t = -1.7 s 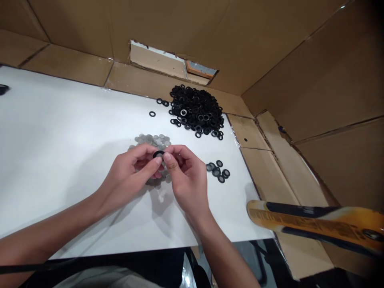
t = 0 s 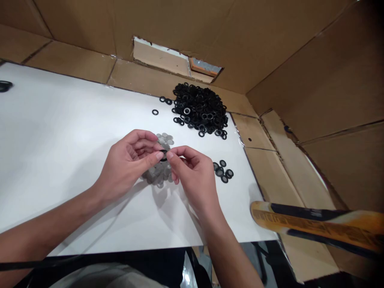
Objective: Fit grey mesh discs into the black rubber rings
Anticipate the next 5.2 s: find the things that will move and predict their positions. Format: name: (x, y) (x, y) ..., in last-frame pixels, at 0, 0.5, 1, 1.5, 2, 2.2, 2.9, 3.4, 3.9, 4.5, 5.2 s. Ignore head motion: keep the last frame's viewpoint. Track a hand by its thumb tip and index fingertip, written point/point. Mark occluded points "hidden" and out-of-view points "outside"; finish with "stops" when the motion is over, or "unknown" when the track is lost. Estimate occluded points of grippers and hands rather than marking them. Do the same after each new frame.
left hand: (166, 152)/(157, 143) (165, 148)/(163, 155) (166, 153)/(163, 156) (165, 158)/(165, 165) (165, 157)/(165, 163) (164, 155)/(164, 160) (165, 149)/(163, 162) (166, 152)/(162, 157) (164, 153)/(160, 157) (165, 155)/(165, 160) (164, 157)/(163, 161)

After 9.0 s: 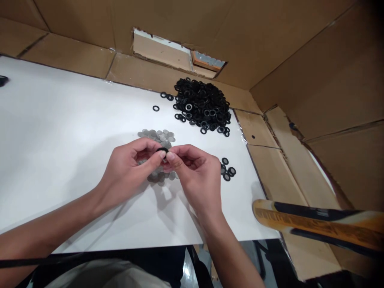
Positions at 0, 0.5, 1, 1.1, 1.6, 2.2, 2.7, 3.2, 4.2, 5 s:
black rubber ring with mesh disc: (163, 153) (167, 150) (167, 153) (167, 152) (166, 153) (165, 152) (164, 153) (167, 154) (165, 153) (226, 164)
left hand: (166, 152)/(164, 156) (166, 150)/(165, 154) (161, 149)/(160, 160) (161, 150)/(160, 161) (161, 150)/(159, 162) (162, 150)/(160, 161) (161, 150)/(159, 161) (161, 152)/(160, 163) (165, 151)/(162, 158) (160, 148)/(163, 147)
right hand: (164, 152)/(167, 156) (166, 150)/(171, 152) (165, 153)/(167, 158) (166, 153)/(167, 158) (163, 154)/(165, 160) (162, 152)/(164, 158) (161, 153)/(163, 160) (163, 155)/(166, 160) (163, 153)/(167, 152) (222, 155)/(223, 156)

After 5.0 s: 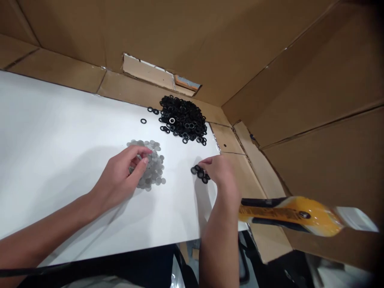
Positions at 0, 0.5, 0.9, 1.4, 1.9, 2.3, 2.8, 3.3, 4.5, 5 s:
black rubber ring: hidden (188, 139) (146, 150) (146, 153) (145, 153) (146, 154) (147, 154) (147, 153) (152, 156) (152, 154)
grey mesh disc: hidden hidden hidden hidden hidden hidden hidden (158, 165) (153, 155) (153, 154)
left hand: (148, 156)/(151, 155) (146, 156)/(149, 157) (148, 148)/(145, 156) (143, 147)/(142, 157) (143, 148)/(141, 157) (143, 148)/(142, 158) (145, 148)/(143, 158) (145, 148)/(144, 156) (152, 153)/(149, 157) (155, 156)/(149, 156)
right hand: (201, 161)/(203, 163) (187, 137)/(191, 133) (146, 146)/(146, 149) (201, 173)/(194, 170) (199, 162)/(195, 167) (195, 163)/(192, 170) (192, 164)/(187, 167) (163, 166)/(161, 168) (152, 156)/(156, 155) (153, 154)/(156, 154)

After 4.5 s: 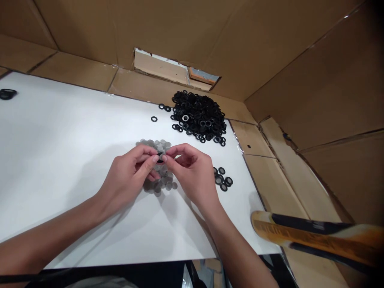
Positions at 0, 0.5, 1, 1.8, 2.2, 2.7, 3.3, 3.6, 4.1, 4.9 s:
left hand: (161, 155)/(158, 159) (164, 158)/(158, 158) (165, 160)/(160, 161) (166, 160)/(164, 170) (166, 161)/(164, 169) (163, 159)/(161, 164) (163, 156)/(163, 165) (162, 157)/(160, 165) (160, 156)/(159, 164) (164, 160)/(161, 161)
right hand: (161, 158)/(166, 157) (163, 156)/(166, 156) (160, 158)/(165, 157) (163, 159)/(163, 168) (164, 158)/(164, 162) (159, 161)/(165, 164) (161, 158)/(164, 161) (160, 157)/(164, 164) stops

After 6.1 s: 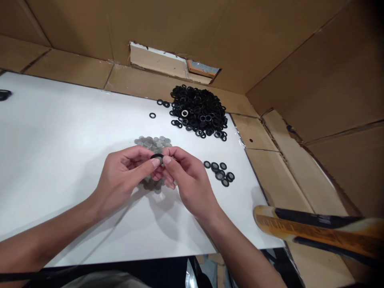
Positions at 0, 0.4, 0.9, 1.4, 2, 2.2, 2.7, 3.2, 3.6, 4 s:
left hand: (160, 159)/(160, 166) (157, 153)/(156, 158) (158, 154)/(157, 157) (161, 156)/(158, 158) (160, 159)/(158, 166) (160, 159)/(158, 165) (160, 156)/(157, 160) (160, 161)/(158, 166) (157, 160)/(155, 167) (158, 156)/(158, 163)
right hand: (161, 153)/(163, 164) (157, 156)/(158, 160) (162, 154)/(162, 153) (155, 160)/(161, 161) (162, 156)/(165, 166) (162, 157)/(165, 167) (160, 156)/(161, 162) (163, 158)/(163, 167) (161, 158)/(162, 166) (158, 157)/(162, 166)

